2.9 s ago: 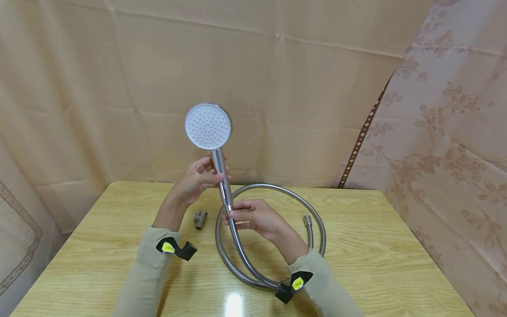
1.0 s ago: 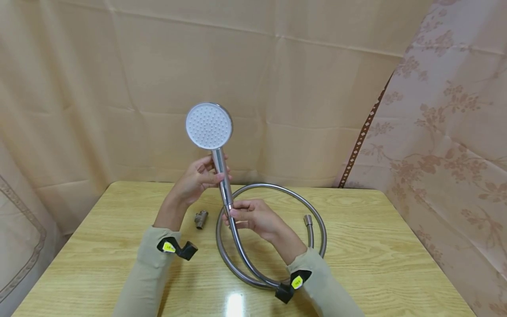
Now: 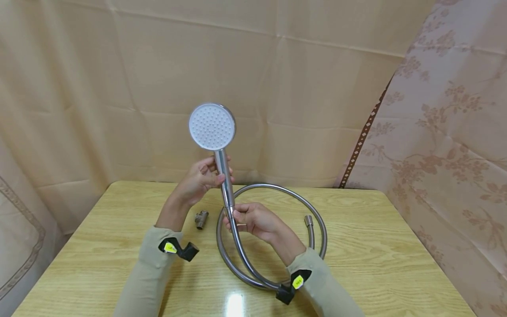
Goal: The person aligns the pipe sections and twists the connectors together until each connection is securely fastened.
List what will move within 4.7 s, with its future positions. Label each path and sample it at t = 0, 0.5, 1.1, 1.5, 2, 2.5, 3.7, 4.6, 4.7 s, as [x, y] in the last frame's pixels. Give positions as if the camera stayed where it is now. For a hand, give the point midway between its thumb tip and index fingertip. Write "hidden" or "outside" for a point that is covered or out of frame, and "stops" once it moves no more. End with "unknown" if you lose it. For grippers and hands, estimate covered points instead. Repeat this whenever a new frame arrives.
chrome handheld shower head: [215, 139] [215, 139] [214, 139] [214, 139] [214, 139] [215, 139] [193, 157] [180, 176] [178, 177]
left hand: [229, 169] [229, 169] [229, 169] [230, 168] [229, 166] [228, 163] [210, 180] [198, 194] [197, 195]
right hand: [228, 215] [228, 215] [230, 215] [230, 214] [228, 215] [230, 213] [221, 223] [220, 230] [222, 229]

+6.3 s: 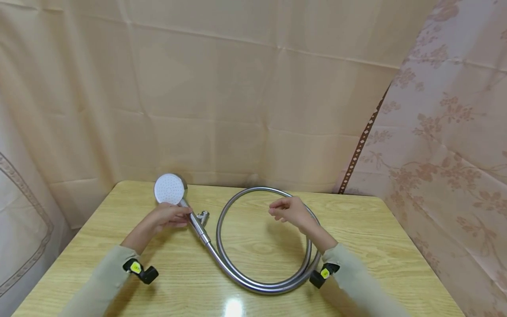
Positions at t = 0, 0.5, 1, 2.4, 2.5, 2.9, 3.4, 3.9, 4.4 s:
right hand: [271, 209] [296, 206] [308, 221] [297, 222] [295, 220] [292, 209] [291, 205] stops

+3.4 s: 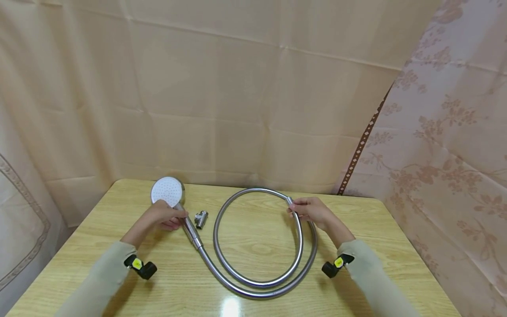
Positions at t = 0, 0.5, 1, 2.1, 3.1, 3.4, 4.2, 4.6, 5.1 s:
small metal T-valve connector: [201, 219] [201, 219] [201, 219] [202, 219] [205, 217] [206, 218] [206, 217] [211, 209] [228, 195]
left hand: [184, 218] [181, 216] [182, 209] [207, 214] [210, 217] [210, 218] [212, 214] [215, 203] [229, 191]
right hand: [291, 206] [291, 204] [291, 205] [292, 207] [291, 207] [290, 207] [288, 205] [283, 203] [279, 199]

